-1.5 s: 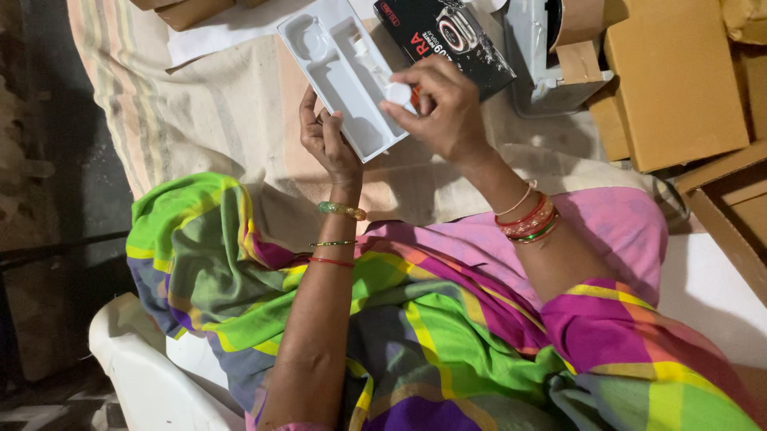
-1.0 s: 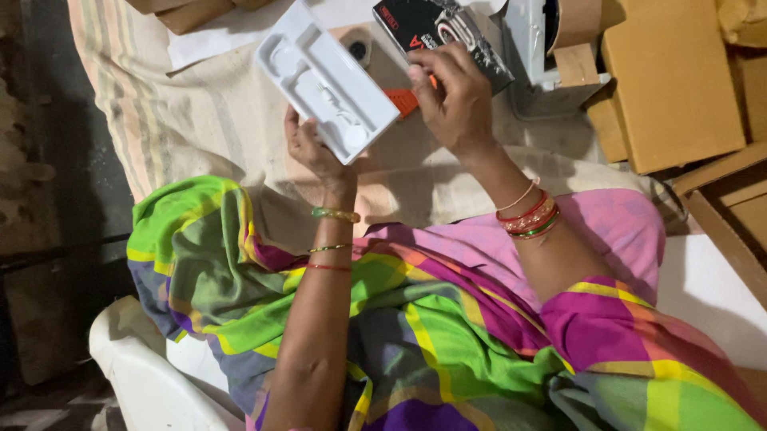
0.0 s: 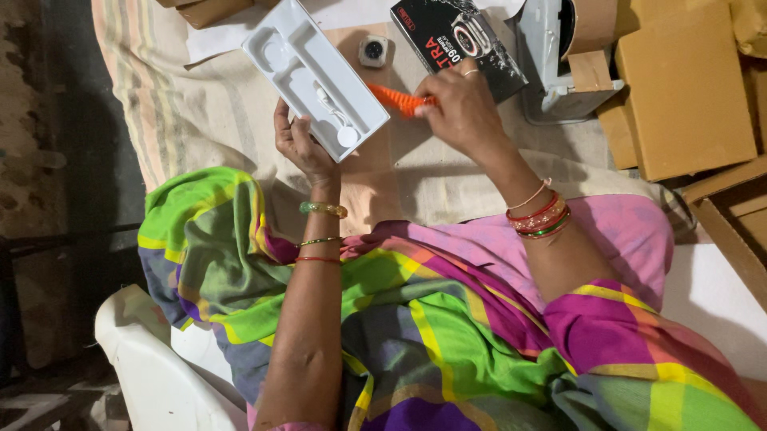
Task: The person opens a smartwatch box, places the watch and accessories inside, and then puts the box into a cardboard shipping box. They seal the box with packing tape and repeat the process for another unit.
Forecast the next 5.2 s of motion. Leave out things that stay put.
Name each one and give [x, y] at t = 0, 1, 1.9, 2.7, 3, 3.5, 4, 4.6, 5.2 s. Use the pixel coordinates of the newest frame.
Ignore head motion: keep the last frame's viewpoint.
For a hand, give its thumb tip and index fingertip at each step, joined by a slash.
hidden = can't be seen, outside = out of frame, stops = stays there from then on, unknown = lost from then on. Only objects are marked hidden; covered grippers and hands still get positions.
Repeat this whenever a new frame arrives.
white plastic box tray: [315, 78] [334, 82] [335, 86] [314, 86] [325, 87] [323, 83] [375, 97] [370, 96] [369, 95]
white charging cable: [336, 113] [349, 116] [349, 117] [332, 113] [341, 124] [337, 120] [367, 132] stops
orange watch straps: [400, 101] [349, 81] [361, 80] [333, 78] [344, 88] [341, 85] [388, 112] stops
smartwatch body: [374, 50] [374, 50] [374, 50] [374, 50] [374, 50] [393, 90] [450, 37] [458, 44] [508, 52]
left hand: [303, 119]/[289, 92] [315, 116]/[302, 81] [315, 117]/[303, 82] [297, 118]/[288, 88] [305, 122]/[297, 92] [303, 120]/[294, 89] [338, 118]/[343, 83] stops
right hand: [415, 110]/[424, 100] [374, 86]/[381, 89] [389, 83]/[390, 65] [387, 81]/[379, 47] [406, 77]/[358, 48] [384, 94]/[379, 69] outside/[443, 2] [483, 8]/[441, 10] [547, 0]/[494, 23]

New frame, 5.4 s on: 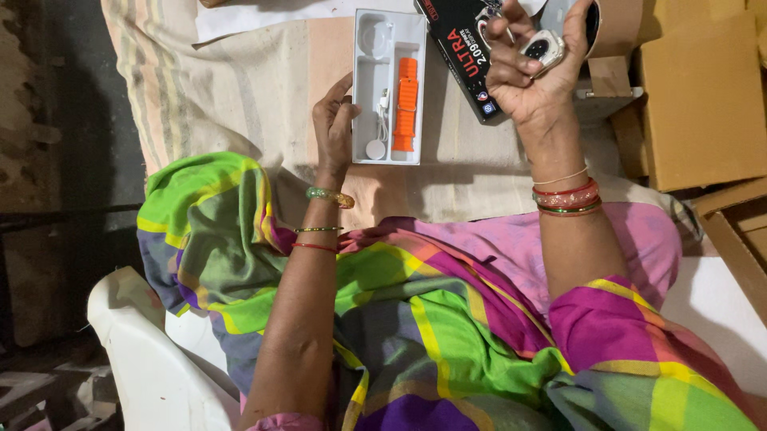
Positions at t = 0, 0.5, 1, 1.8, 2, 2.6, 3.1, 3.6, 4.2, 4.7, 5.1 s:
white plastic box tray: [388, 87] [389, 88] [388, 88] [388, 85] [391, 88] [392, 90] [395, 97] [409, 102] [406, 102] [405, 101] [375, 79]
white charging cable: [381, 123] [381, 124] [382, 124] [380, 123] [381, 126] [381, 127] [381, 131] [392, 139] [392, 137] [392, 136] [372, 113]
orange watch straps: [405, 104] [405, 105] [405, 105] [405, 102] [406, 106] [406, 108] [411, 116] [424, 127] [420, 132] [420, 127] [396, 87]
smartwatch body: [542, 50] [546, 53] [541, 55] [473, 55] [467, 52] [485, 32] [438, 54] [432, 37] [404, 47] [404, 43] [345, 26]
left hand: [351, 108]/[359, 73] [351, 108]/[356, 73] [351, 106]/[356, 72] [351, 107]/[356, 71] [352, 109]/[358, 73] [353, 109]/[362, 74] [355, 112]/[371, 79] [371, 115]/[385, 80] [369, 113]/[381, 79] [370, 111]/[381, 79] [338, 101]/[343, 68]
right hand: outside/[514, 13] outside/[536, 0] outside outside/[488, 8] [493, 30]/[480, 5] [496, 20]/[488, 16] [449, 40]/[451, 32] [443, 33]/[457, 29] [411, 67]/[430, 49] [404, 55]/[427, 52] [477, 61]/[511, 2]

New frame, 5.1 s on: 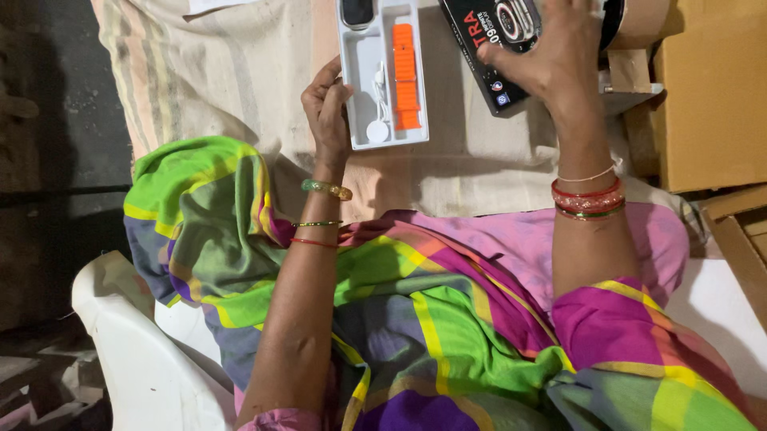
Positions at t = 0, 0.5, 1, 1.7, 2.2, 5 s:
white plastic box tray: [383, 67] [394, 53] [416, 104] hidden hidden hidden
white charging cable: [379, 103] [402, 81] hidden hidden hidden hidden
orange watch straps: [405, 77] [419, 60] hidden hidden hidden hidden
black ULTRA watch box lid: [503, 38] [515, 33] [440, 57] [425, 71] [445, 89] [468, 51]
left hand: [345, 89]/[350, 55] [377, 83]/[365, 60] [393, 76]/[389, 87] [368, 55]/[362, 31] [385, 54]/[376, 64] [388, 61]/[381, 56]
right hand: [491, 53]/outside [478, 75]/outside [432, 118]/[463, 34] [415, 132]/[446, 48] [435, 136]/[446, 46] outside

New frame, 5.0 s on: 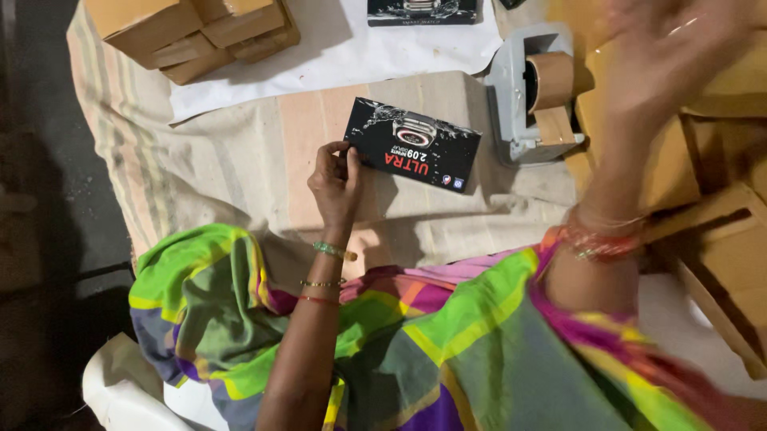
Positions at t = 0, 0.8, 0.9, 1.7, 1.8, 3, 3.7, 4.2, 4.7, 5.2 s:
black ULTRA watch box lid: [413, 145] [452, 154] [452, 154] [441, 166] [446, 161] [585, 81] [559, 122] [540, 125] [480, 168] [438, 142]
brown cardboard shipping box: hidden [384, 121] [393, 119] [392, 132] [393, 132] [426, 146] [424, 127] [410, 139] [408, 131] [401, 130]
left hand: [353, 150]/[347, 147] [330, 146]/[325, 129] [335, 145]/[321, 132] [419, 168]/[382, 112] [417, 167]/[387, 124] [468, 204]/[446, 149] [490, 160]/[486, 157] [508, 172]/[509, 178] [523, 167]/[515, 136] [517, 179]/[516, 142]
right hand: [569, 6]/[577, 1] [420, 203]/[398, 181] [421, 211]/[401, 193] [458, 153]/[468, 137] [461, 155]/[469, 141] [684, 91]/[672, 77] [611, 103]/[631, 101] [583, 111]/[615, 105] [500, 156]/[533, 130] [477, 126]/[479, 96]

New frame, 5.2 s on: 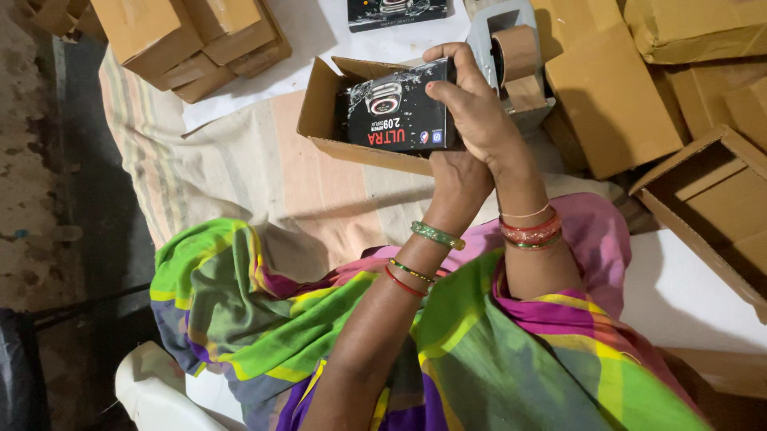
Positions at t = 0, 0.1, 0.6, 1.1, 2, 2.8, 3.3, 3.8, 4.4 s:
black ULTRA watch box lid: [399, 111] [399, 116] [396, 115] [395, 132] [384, 123] [387, 125] [378, 124] [372, 129] [372, 129]
left hand: [494, 149]/[487, 113] [495, 153]/[493, 119] [448, 143]/[449, 130] [419, 130]/[400, 118] [423, 155]/[378, 97] [446, 153]/[387, 94] [439, 156]/[394, 99] [430, 155]/[397, 93] [426, 155]/[402, 114]
right hand: [429, 89]/[428, 62] [429, 93]/[425, 68] [434, 105]/[443, 42] [444, 134]/[439, 48] [444, 140]/[456, 47] [455, 128]/[467, 63] [454, 130]/[457, 75] [454, 135]/[453, 72] [454, 134]/[447, 71]

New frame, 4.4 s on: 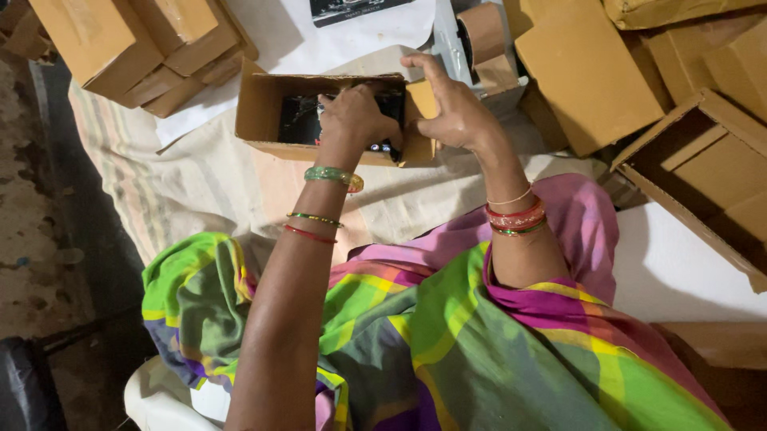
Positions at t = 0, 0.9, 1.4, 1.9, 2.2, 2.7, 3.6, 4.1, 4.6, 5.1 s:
black ULTRA watch box lid: [342, 123] [347, 124] [354, 122] [352, 122] [349, 122] [345, 126] [351, 131] [361, 129] [347, 134] [334, 134]
brown cardboard shipping box: [331, 116] [338, 115] [349, 117] [345, 115] [346, 113] [343, 119] [341, 118] [352, 131] [338, 133] [344, 129]
left hand: [399, 145]/[372, 105] [385, 155]/[380, 84] [399, 131]/[400, 76] [397, 135]/[403, 106] [408, 128]/[402, 76] [409, 140]/[392, 117] [382, 138]/[383, 97] [355, 146]/[354, 113] [315, 157]/[292, 117] [275, 120]/[280, 106]
right hand: [424, 121]/[408, 56] [418, 115]/[415, 34] [427, 110]/[435, 115] [432, 110]/[447, 116] [429, 123]/[447, 117] [441, 124]/[445, 116] [421, 126]/[432, 118] [424, 110]/[432, 93] [407, 111]/[410, 98] [389, 148]/[388, 85]

